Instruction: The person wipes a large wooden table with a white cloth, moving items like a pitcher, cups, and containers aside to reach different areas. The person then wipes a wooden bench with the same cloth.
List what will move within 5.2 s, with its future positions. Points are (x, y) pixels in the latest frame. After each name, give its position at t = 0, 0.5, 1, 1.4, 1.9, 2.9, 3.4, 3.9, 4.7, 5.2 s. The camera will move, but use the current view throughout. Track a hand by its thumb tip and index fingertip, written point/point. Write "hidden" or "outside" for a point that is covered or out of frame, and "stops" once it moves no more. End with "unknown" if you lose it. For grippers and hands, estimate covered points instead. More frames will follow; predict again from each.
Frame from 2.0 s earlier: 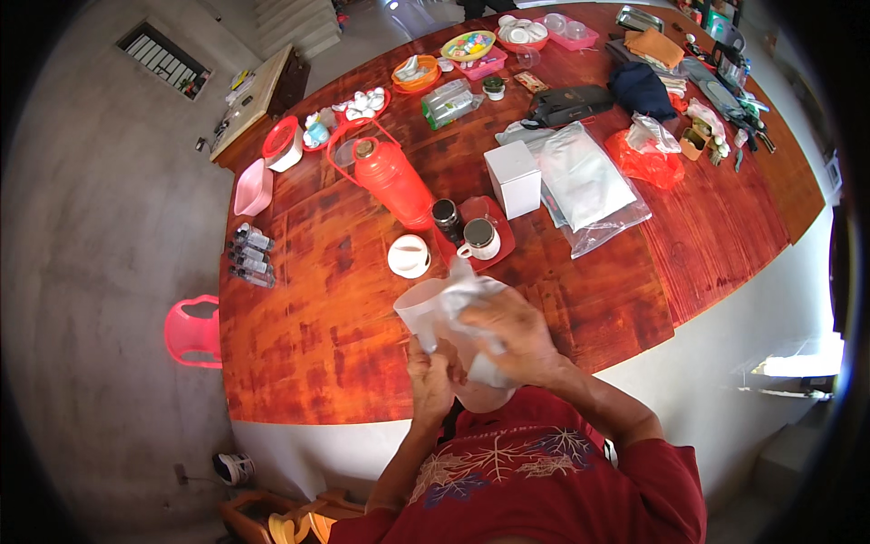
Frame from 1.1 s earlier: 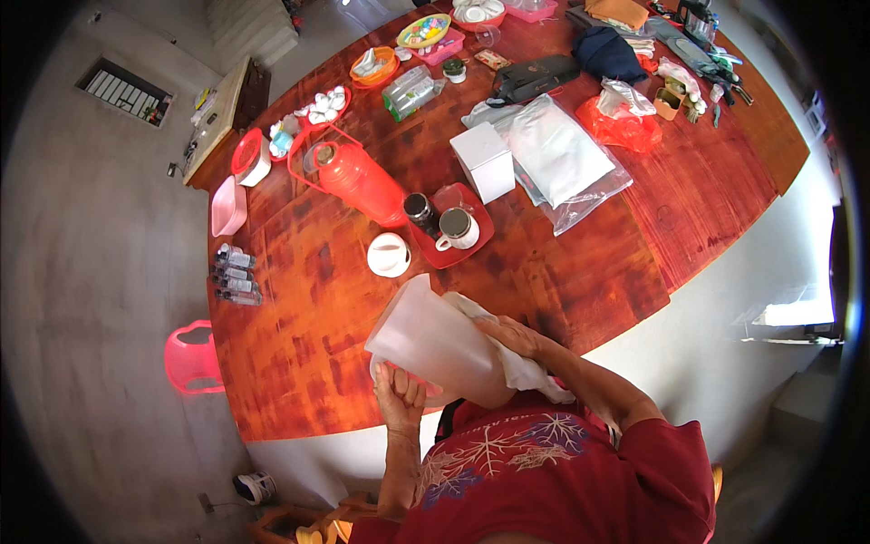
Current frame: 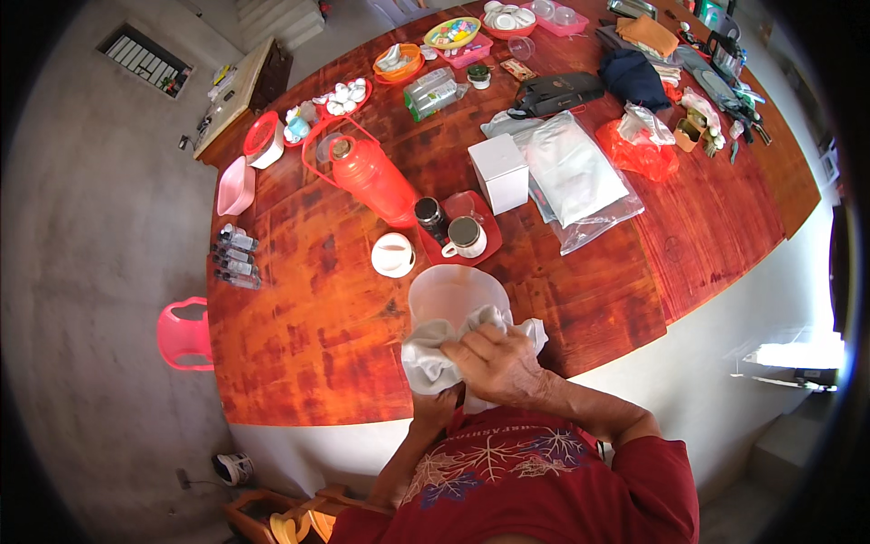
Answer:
translucent plastic pitcher: (459, 320) (477, 354) (459, 367) (458, 365) (448, 367) (458, 358) (357, 319) (320, 263) (332, 243) (332, 243)
white cloth: (455, 351) (514, 383) (510, 362) (525, 393) (454, 362) (439, 329) (413, 332) (460, 372) (470, 376) (488, 381)
round white pitcher lid: (393, 254) (393, 254) (393, 254) (393, 254) (393, 254) (393, 254) (393, 254) (393, 254) (393, 254) (408, 270)
left hand: (461, 376)/(448, 359) (487, 400)/(477, 397) (477, 404)/(470, 399) (484, 407)/(475, 406) (507, 409)/(504, 386) (466, 395)/(462, 388) (381, 334)/(385, 339) (334, 277)/(337, 272) (349, 266)/(342, 269) (409, 275)/(409, 269)
right hand: (468, 360)/(453, 340) (490, 343)/(488, 356) (502, 340)/(496, 330) (506, 378)/(492, 379) (472, 395)/(456, 380) (451, 354)/(445, 357) (403, 336)/(395, 332) (465, 366)/(463, 362) (474, 372)/(474, 370) (494, 379)/(494, 375)

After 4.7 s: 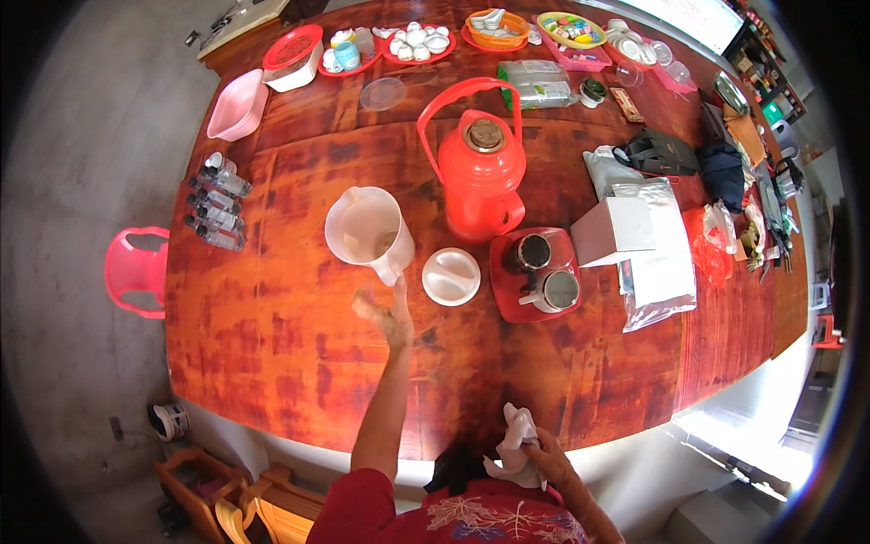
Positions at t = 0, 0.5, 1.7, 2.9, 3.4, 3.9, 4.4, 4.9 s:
white cloth: (515, 445) (529, 450) (521, 445) (510, 400) (611, 386) (697, 385) (688, 349) (685, 323)
round white pitcher lid: (451, 276) (455, 292) (360, 218) (392, 232) stops
left hand: (396, 281)/(383, 279) (453, 297)/(455, 289) (368, 216)/(344, 205) (483, 412)/(476, 387) (557, 411)/(554, 376) (636, 396)/(625, 343) (638, 400)/(622, 348) (629, 401)/(614, 350)
right hand: (524, 444)/(519, 437) (538, 451)/(534, 443) (528, 447)/(523, 435) (504, 424)/(498, 410) (607, 406)/(606, 389) (683, 389)/(692, 377) (679, 366)/(686, 351) (678, 335)/(677, 326)

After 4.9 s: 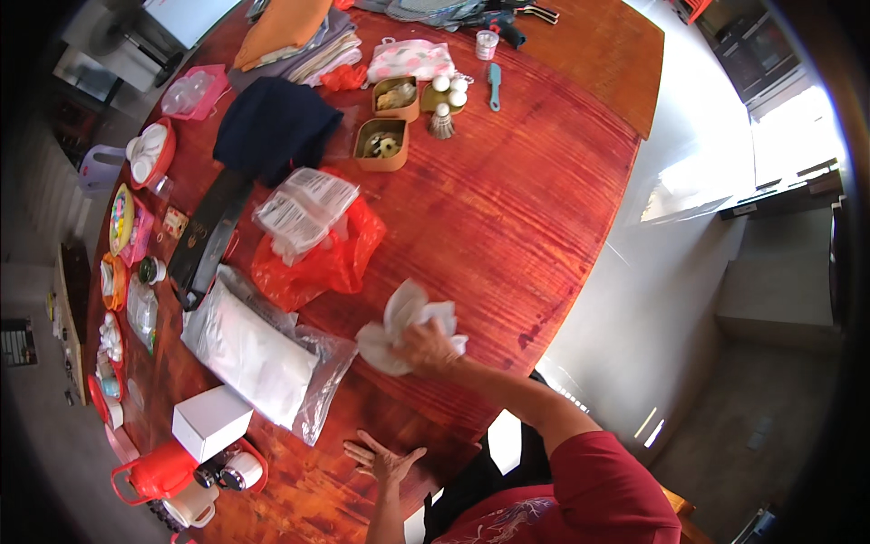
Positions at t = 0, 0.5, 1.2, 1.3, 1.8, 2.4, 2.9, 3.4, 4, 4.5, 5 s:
white cloth: (408, 329) (492, 183) (463, 238) (465, 258) (572, 226) (511, 210) (401, 360) (397, 396) (366, 404) (304, 445) (296, 480)
left hand: (425, 451)/(355, 433) (461, 371)/(394, 357) (447, 327)/(393, 340) (442, 327)/(392, 340) (460, 331)/(391, 335) (457, 329)/(399, 335) (373, 465)/(353, 476) (387, 476)/(364, 500) (395, 473)/(370, 498) (402, 466)/(374, 492) (362, 521)/(353, 535)
right hand: (407, 356)/(395, 350) (498, 201)/(485, 182) (466, 267)/(449, 245) (468, 288)/(449, 268) (576, 248)/(567, 222) (510, 227)/(501, 204) (406, 383)/(388, 371) (414, 415)/(395, 405) (388, 417)/(357, 413) (318, 451)/(300, 453) (314, 495)/(296, 495)

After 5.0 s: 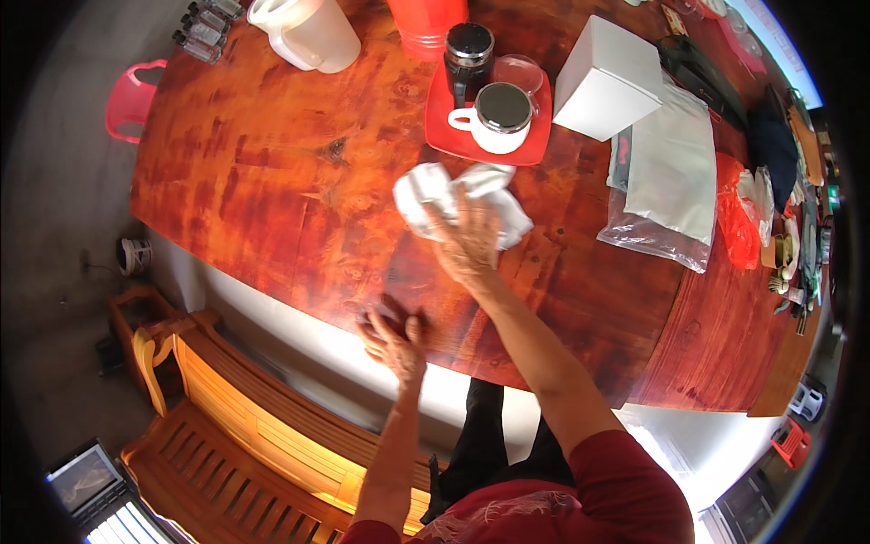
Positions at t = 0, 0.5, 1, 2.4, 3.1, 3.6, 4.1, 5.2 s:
white cloth: (459, 204) (559, 302) (445, 313) (371, 122) (383, 302) (282, 129) (249, 164) (324, 289)
left hand: (415, 319)/(368, 312) (385, 303)/(329, 308) (387, 301)/(332, 307) (318, 289)/(283, 283) (291, 258)/(266, 257) (295, 261)/(271, 259) (297, 260)/(271, 257) (259, 285)/(259, 280)
right hand: (435, 236)/(426, 209) (544, 342)/(540, 315) (434, 359)/(417, 340) (365, 148)/(355, 125) (382, 335)/(367, 326) (290, 153)/(277, 142) (255, 194)/(244, 184) (338, 324)/(320, 315)

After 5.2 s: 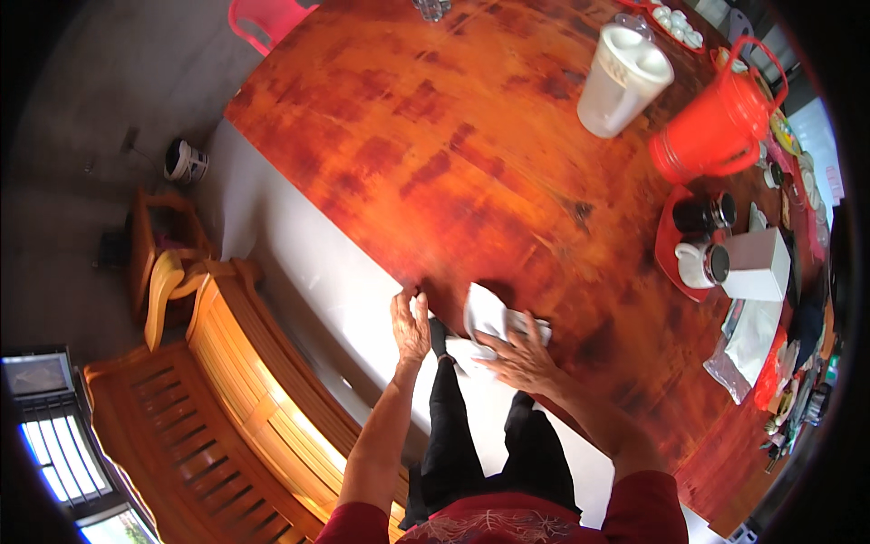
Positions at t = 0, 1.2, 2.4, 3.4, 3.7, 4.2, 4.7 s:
white cloth: (496, 329) (541, 103) (392, 71) (393, 110) (397, 49) (337, 76) (361, 202)
left hand: (423, 295)/(413, 285) (365, 152)/(340, 140) (359, 156)/(344, 144) (366, 166)/(348, 149) (377, 170)/(354, 153) (382, 162)/(358, 151) (327, 194)/(311, 178)
right hand: (494, 369)/(483, 355) (522, 106)/(532, 89) (385, 91)/(381, 75) (386, 131)/(380, 118) (389, 61)/(388, 49) (338, 93)/(328, 84) (360, 230)/(346, 224)

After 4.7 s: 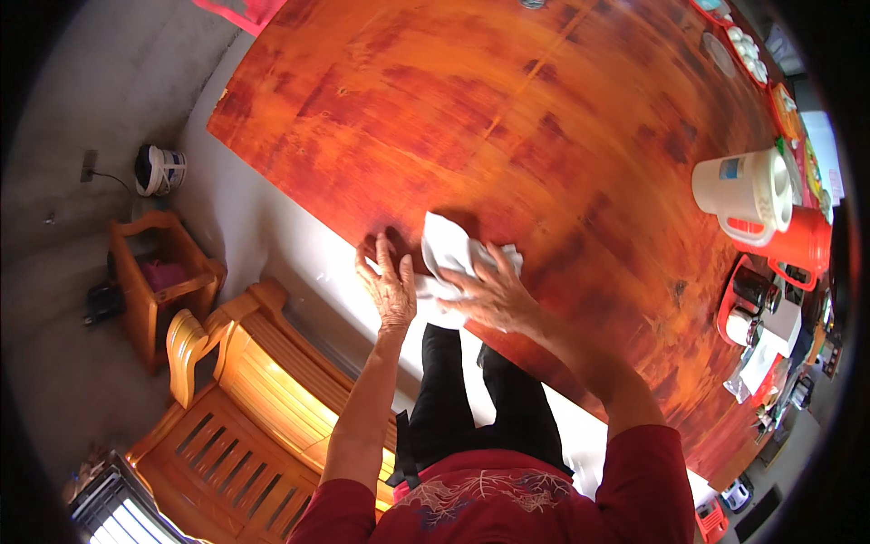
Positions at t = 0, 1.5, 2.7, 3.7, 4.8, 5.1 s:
white cloth: (459, 269) outside (263, 58) (486, 273) (523, 270) (600, 336)
left hand: (409, 258)/(381, 236) (333, 133)/(304, 115) (345, 138)/(320, 117) (462, 302)/(456, 274) (494, 258)/(502, 241) (544, 284)/(565, 262)
right hand: (464, 307)/(447, 301) (435, 12)/outside (258, 81)/(250, 70) (468, 328)/(460, 301) (496, 297)/(508, 278) (578, 342)/(592, 326)

